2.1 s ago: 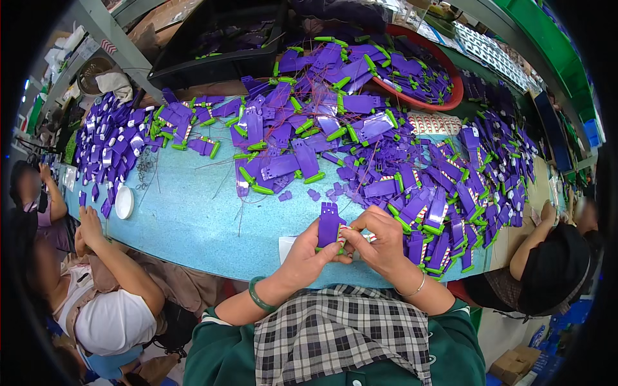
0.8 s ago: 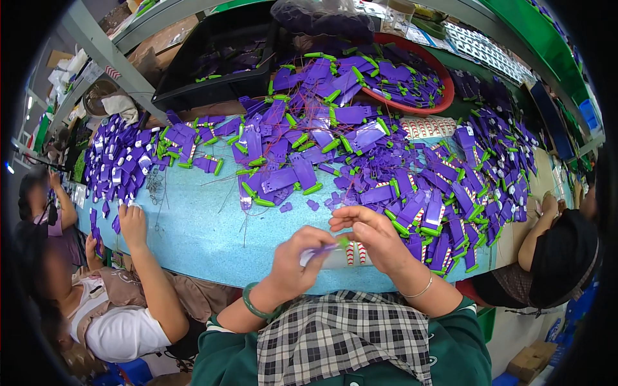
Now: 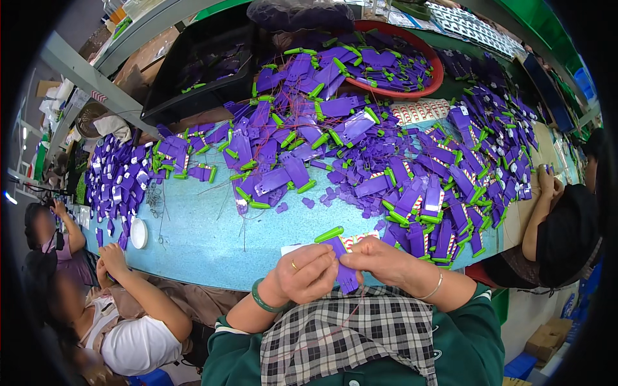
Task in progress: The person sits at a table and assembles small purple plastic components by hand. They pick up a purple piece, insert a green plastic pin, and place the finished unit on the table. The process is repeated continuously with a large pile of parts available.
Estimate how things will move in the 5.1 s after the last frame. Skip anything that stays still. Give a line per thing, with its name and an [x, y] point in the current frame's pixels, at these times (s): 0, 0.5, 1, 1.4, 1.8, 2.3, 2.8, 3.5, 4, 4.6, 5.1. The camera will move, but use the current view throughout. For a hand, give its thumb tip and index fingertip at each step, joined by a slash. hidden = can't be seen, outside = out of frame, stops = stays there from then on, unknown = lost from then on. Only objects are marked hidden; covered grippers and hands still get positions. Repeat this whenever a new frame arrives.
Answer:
purple toy knife body with green end: [340, 261] [378, 196] [353, 207] [349, 254] [317, 259] [211, 227] [316, 228] [339, 250] hidden hidden hidden
purple toy knife body with green end: [297, 173] [297, 173] [297, 173] [297, 173] [297, 173] [297, 173] [297, 173] [297, 173] [299, 178] [289, 206] [318, 237]
red and white chevron sticker: hidden [391, 197] [369, 209] [355, 248] [328, 259] [223, 224] hidden hidden hidden hidden hidden
small green plastic pin: hidden hidden [324, 198] [340, 248] hidden hidden hidden hidden hidden hidden hidden
left hand: [331, 264]/[334, 266] [331, 189]/[332, 183] [325, 208]/[325, 193] [338, 257]/[340, 245] [326, 268]/[325, 259] [212, 221]/[212, 211] [320, 231]/[324, 227] [347, 243]/[354, 246] [305, 174]/[286, 161] [297, 211]/[292, 201] [332, 246]/[334, 243]
right hand: [340, 260]/[349, 279] [377, 210]/[374, 201] [366, 221]/[362, 197] [360, 257]/[343, 242] [342, 259]/[329, 243] [330, 205]/[330, 203] [339, 222]/[336, 219] [339, 236]/[346, 232] [420, 176]/[423, 163] [347, 245]/[345, 239] [351, 238]/[351, 230]

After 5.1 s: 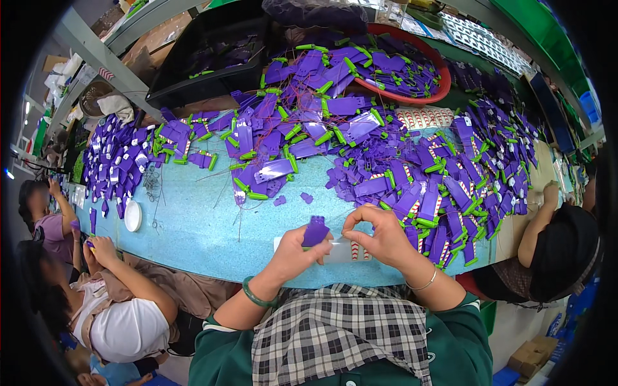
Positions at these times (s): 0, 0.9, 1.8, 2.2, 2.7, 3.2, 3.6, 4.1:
purple toy knife body with green end: [315, 233] [317, 223] [317, 226] [317, 225] [317, 224] [318, 229] [330, 233] [319, 243]
red and white chevron sticker: [341, 237] [334, 223] [334, 229] [334, 230] [334, 230] [335, 229] [321, 246] [329, 239]
left hand: [328, 243]/[330, 240] [321, 232]/[324, 207] [323, 250]/[331, 216] [329, 247]/[333, 222] [332, 241]/[335, 226] [329, 240]/[336, 231] [333, 231]/[338, 255] [316, 243]/[312, 244]
right hand: [347, 236]/[349, 228] [330, 234]/[337, 229] [332, 237]/[342, 234] [332, 237]/[343, 235] [332, 234]/[343, 233] [331, 236]/[341, 223] [321, 244]/[321, 228] [336, 225]/[327, 225]

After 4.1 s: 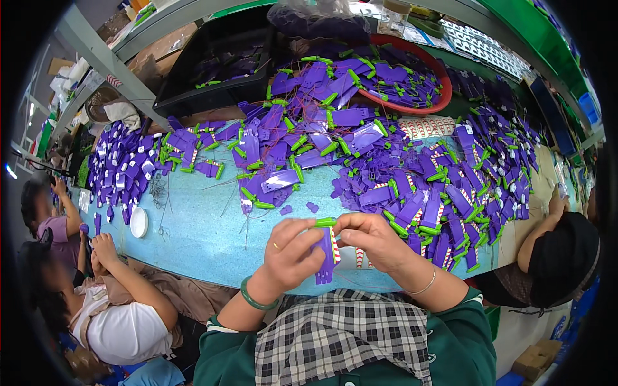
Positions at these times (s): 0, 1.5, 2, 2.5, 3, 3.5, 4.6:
purple toy knife body with green end: [324, 251] [380, 220] [362, 209] [339, 248] [307, 243] [209, 220] [339, 250]
red and white chevron sticker: [334, 247] [390, 218] [375, 211] [356, 246] [292, 233] [218, 214] hidden
small green plastic pin: hidden hidden [337, 199] [347, 244] hidden hidden hidden
left hand: [321, 251]/[317, 252] [343, 180]/[338, 175] [336, 206]/[335, 192] [343, 253]/[344, 243] [310, 249]/[308, 243] [207, 213]/[212, 203] [350, 249]/[351, 251]
right hand: [340, 234]/[331, 234] [384, 227]/[379, 212] [372, 225]/[370, 201] [357, 260]/[345, 238] [325, 237]/[327, 230] [332, 197]/[331, 191] [342, 239]/[351, 236]

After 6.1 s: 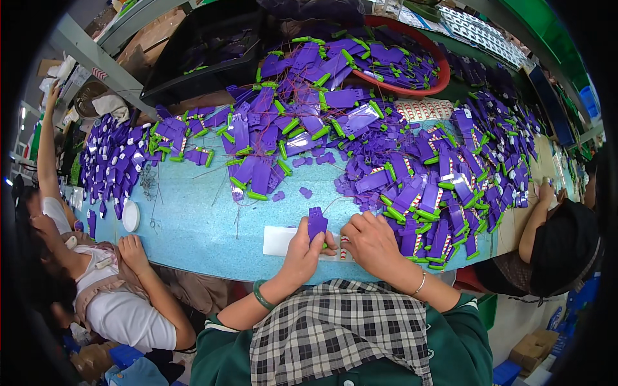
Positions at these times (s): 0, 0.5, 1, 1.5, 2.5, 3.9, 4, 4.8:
purple toy knife body with green end: [318, 228] [315, 226] [316, 226] [318, 218] [322, 225] [332, 245] [338, 252] [380, 196]
white sticker backing strip: [285, 241] [280, 249] [317, 244] stops
red and white chevron sticker: [344, 251] [344, 247] [339, 229] [331, 219] [330, 230] [348, 245] [354, 249] [401, 197]
left hand: [322, 233]/[324, 226] [321, 232]/[326, 222] [333, 235]/[333, 235] [319, 226]/[324, 204] [335, 241]/[339, 222] [323, 249]/[324, 255] [324, 253]/[326, 259] [324, 179]/[318, 174]
right hand: [346, 244]/[348, 235] [346, 235]/[345, 233] [348, 223]/[349, 208] [333, 230]/[337, 226] [336, 231]/[347, 234] [329, 223]/[339, 234] [327, 226]/[338, 239] [374, 209]/[372, 199]

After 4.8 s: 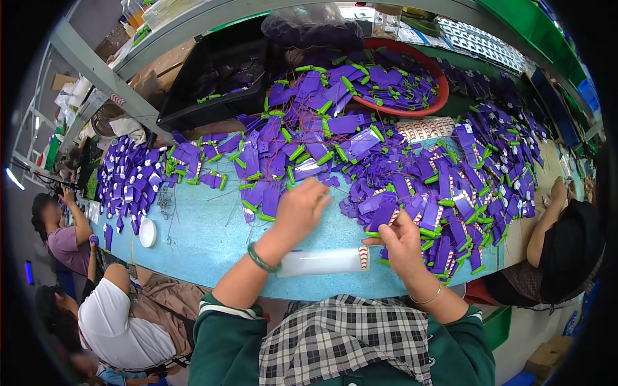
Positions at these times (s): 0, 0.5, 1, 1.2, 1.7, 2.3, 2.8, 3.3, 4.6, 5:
purple toy knife body with green end: [382, 216] [361, 235] [358, 237] [346, 243] [346, 248] [337, 238] [346, 244] [351, 278] [281, 245] [319, 259]
red and white chevron sticker: [394, 217] [372, 234] [368, 236] [359, 241] [358, 247] [347, 234] [358, 241] [356, 274] hidden hidden
small green plastic pin: hidden hidden hidden hidden hidden [325, 251] [320, 240] [342, 275] hidden hidden
small purple plastic cap: hidden hidden hidden hidden hidden hidden hidden hidden [316, 220] [324, 249]
left hand: [330, 201]/[324, 197] [310, 183]/[300, 180] [297, 191]/[295, 185] [309, 192]/[305, 187] [313, 180]/[304, 168] [326, 258]/[326, 241] [324, 246]/[319, 236] [337, 279]/[342, 268] [284, 242]/[292, 238] [329, 261]/[325, 259]
right hand: [377, 229]/[375, 219] [361, 245]/[360, 239] [360, 247]/[357, 243] [353, 253]/[352, 249] [355, 258]/[354, 252] [343, 250]/[333, 240] [357, 253]/[352, 233] [361, 279]/[346, 269] [324, 222]/[320, 218] [327, 252]/[330, 244]

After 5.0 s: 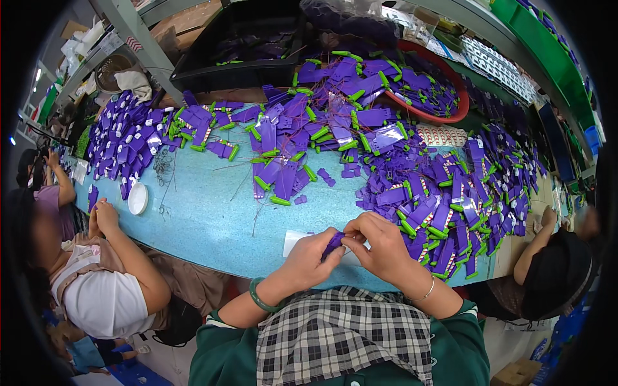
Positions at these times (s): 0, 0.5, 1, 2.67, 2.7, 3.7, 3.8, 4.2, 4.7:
purple toy knife body with green end: [333, 245] [340, 249] [322, 227] hidden hidden hidden hidden hidden hidden
purple toy knife body with green end: [284, 183] [284, 183] [284, 183] [335, 236] [335, 236] [337, 228] [337, 228] [337, 229] [340, 234]
red and white chevron sticker: [375, 256] [375, 256] [375, 256] [362, 242] [363, 242] [353, 228] [352, 229] [353, 231] [355, 238]
left hand: [342, 249]/[337, 246] [344, 245]/[347, 254] [330, 221]/[339, 224] [344, 243]/[348, 239] [346, 245]/[349, 241] [338, 240]/[345, 214] [338, 242]/[346, 214] [338, 250]/[348, 217] [350, 250]/[354, 233]
right hand: [344, 239]/[349, 231] [347, 239]/[350, 230] [383, 214]/[386, 199] [366, 247]/[366, 239] [367, 244]/[368, 236] [349, 239]/[354, 236] [349, 240]/[354, 236] [348, 241]/[356, 239] [354, 240]/[364, 244]

